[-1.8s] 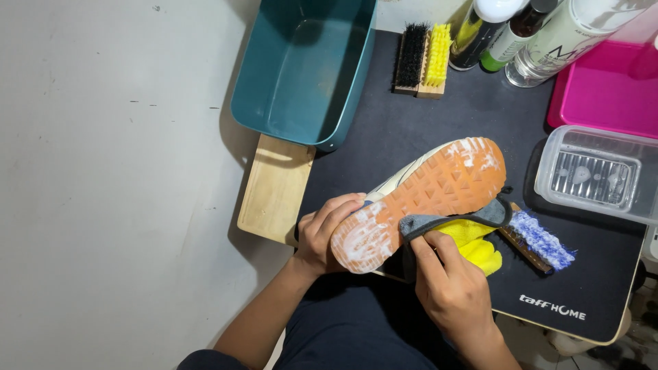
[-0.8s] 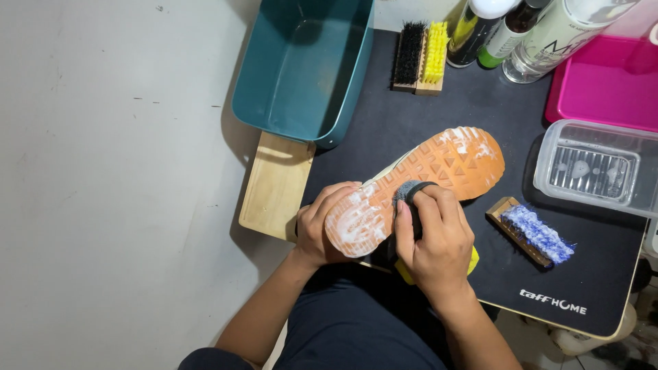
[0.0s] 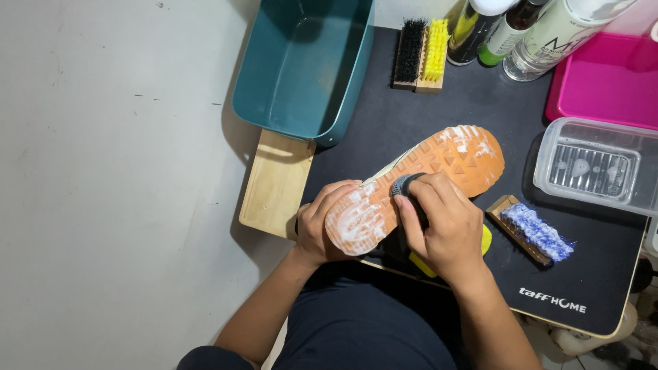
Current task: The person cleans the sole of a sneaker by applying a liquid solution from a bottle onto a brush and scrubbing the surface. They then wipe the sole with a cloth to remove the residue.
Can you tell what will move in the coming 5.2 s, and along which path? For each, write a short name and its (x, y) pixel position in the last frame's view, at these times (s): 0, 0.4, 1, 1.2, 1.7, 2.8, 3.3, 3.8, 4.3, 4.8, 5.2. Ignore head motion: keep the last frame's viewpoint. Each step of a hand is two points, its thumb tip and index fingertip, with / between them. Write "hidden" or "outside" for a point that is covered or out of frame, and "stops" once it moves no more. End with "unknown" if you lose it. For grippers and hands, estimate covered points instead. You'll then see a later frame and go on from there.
gray and yellow cloth: (413, 211) (408, 221) (403, 212) (409, 217) (410, 245) (415, 242) (439, 260) (432, 248) (390, 242) (373, 271) (393, 230)
left hand: (379, 233)/(357, 189) (376, 236)/(356, 190) (374, 236)/(357, 192) (359, 241)/(352, 188) (365, 248)/(350, 186) (381, 232)/(360, 186) (371, 250)/(352, 190) (361, 251)/(346, 194) (358, 235)/(351, 195) (353, 233)/(348, 195) (353, 238)/(350, 195)
right hand: (402, 196)/(407, 194) (394, 202)/(393, 208) (374, 208)/(372, 207) (383, 225)/(388, 230) (417, 255)/(419, 252) (400, 249)/(396, 252) (462, 255)/(457, 247) (442, 249)/(468, 230) (374, 266)/(354, 261) (377, 303)/(355, 291) (406, 229)/(418, 197)

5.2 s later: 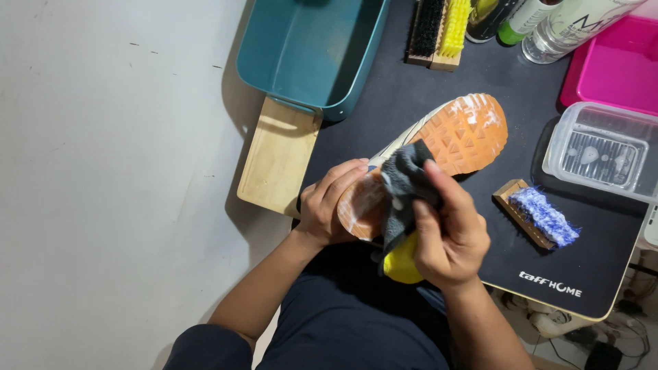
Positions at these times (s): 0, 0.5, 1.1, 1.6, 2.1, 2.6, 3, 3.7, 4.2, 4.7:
cream sneaker with orange sole: (427, 154) (424, 156) (425, 162) (424, 152) (418, 154) (414, 155) (409, 156) (413, 156) (426, 156) (426, 156)
gray and yellow cloth: (406, 206) (400, 198) (388, 250) (366, 196) (380, 202) (382, 200) (381, 228) (386, 242) (402, 276) (413, 275)
left hand: (366, 212)/(362, 169) (369, 199)/(367, 171) (370, 213)/(359, 166) (368, 210)/(360, 173) (370, 199)/(363, 167) (365, 192)/(364, 169) (364, 211)/(354, 164) (369, 222)/(347, 160) outside/(395, 306) (414, 355)/(430, 260)
right hand: (420, 206)/(436, 172) (384, 219)/(367, 200) (402, 275)/(391, 267) (360, 205)/(371, 166) (379, 211)/(373, 199) (338, 228)/(341, 227) (377, 268)/(381, 269) (402, 276)/(413, 270) (394, 343)/(404, 341) (467, 281)/(449, 282)

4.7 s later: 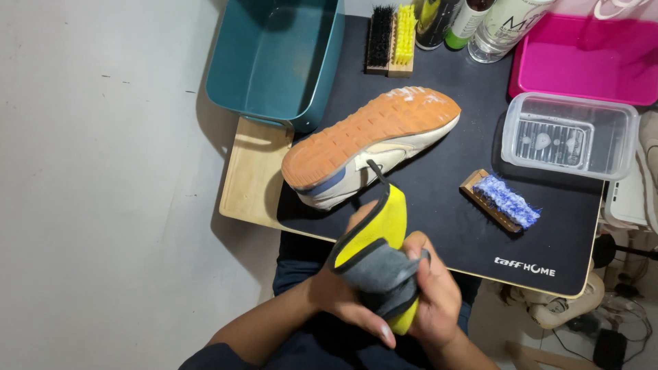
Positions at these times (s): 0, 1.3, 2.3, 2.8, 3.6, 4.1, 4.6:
cream sneaker with orange sole: (370, 144) (370, 144) (373, 152) (370, 155) (362, 173) (361, 172) (372, 174)
gray and yellow cloth: (378, 262) (386, 258) (358, 254) (356, 267) (394, 195) (365, 235) (453, 225)
teal plastic bin: (276, 54) (276, 54) (288, 48) stops
left hand: (387, 338)/(394, 247) (254, 129)/(214, 100) (301, 122)/(270, 111) (360, 224)/(315, 173) (364, 243)/(312, 186) (353, 242)/(306, 179) (343, 253)/(326, 199)
right hand: (425, 260)/(411, 264) (395, 245)/(384, 237) (365, 207)/(351, 211) (367, 225)/(357, 229) (383, 220)/(414, 184) (371, 262)/(370, 239) (506, 208)/(512, 187)

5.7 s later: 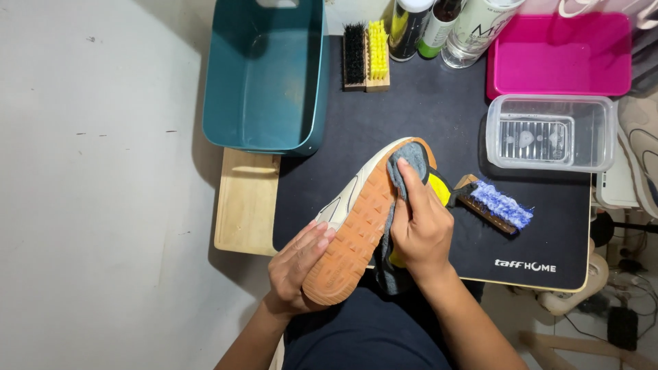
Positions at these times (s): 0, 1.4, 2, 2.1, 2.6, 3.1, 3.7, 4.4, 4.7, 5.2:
cream sneaker with orange sole: (365, 218) (369, 213) (374, 208) (373, 209) (373, 208) (370, 209) (368, 207) (362, 209) (420, 163) (368, 197)
gray and yellow cloth: (409, 200) (411, 206) (413, 212) (411, 215) (410, 212) (410, 196) (415, 203) (383, 223) (195, 189) (243, 217)
left hand: (335, 292)/(326, 245) (336, 292)/(327, 237) (332, 287)/(327, 236) (333, 287)/(326, 235) (335, 286)/(323, 234) (340, 281)/(321, 229) (358, 282)/(320, 229) (343, 276)/(311, 225) (337, 271)/(303, 213) (345, 263)/(301, 214)
right hand: (411, 194)/(404, 166) (420, 159)/(413, 146) (428, 168)/(426, 144) (431, 177)/(433, 155) (429, 169)/(428, 166) (399, 168)/(402, 145) (407, 166)/(432, 142) (392, 243)/(377, 229) (228, 183)/(193, 171) (283, 246)/(272, 227)

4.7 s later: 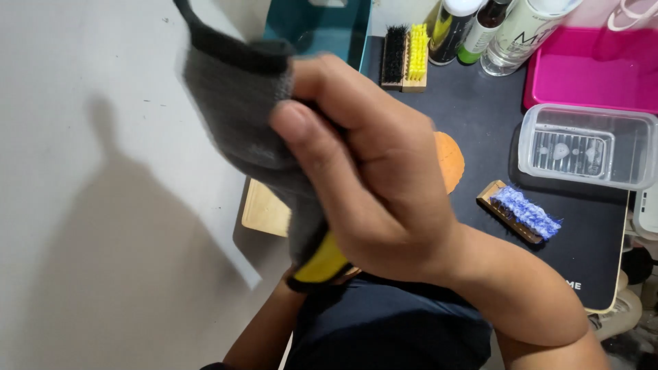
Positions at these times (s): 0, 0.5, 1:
cream sneaker with orange sole: (447, 162) (392, 188) (419, 167)
gray and yellow cloth: (257, 134) (276, 189) (311, 180)
left hand: (354, 259)/(327, 199) (363, 249)/(327, 197) (407, 226)/(367, 178)
right hand: (297, 115)/(265, 109) (309, 219)/(302, 200) (525, 243)/(580, 230)

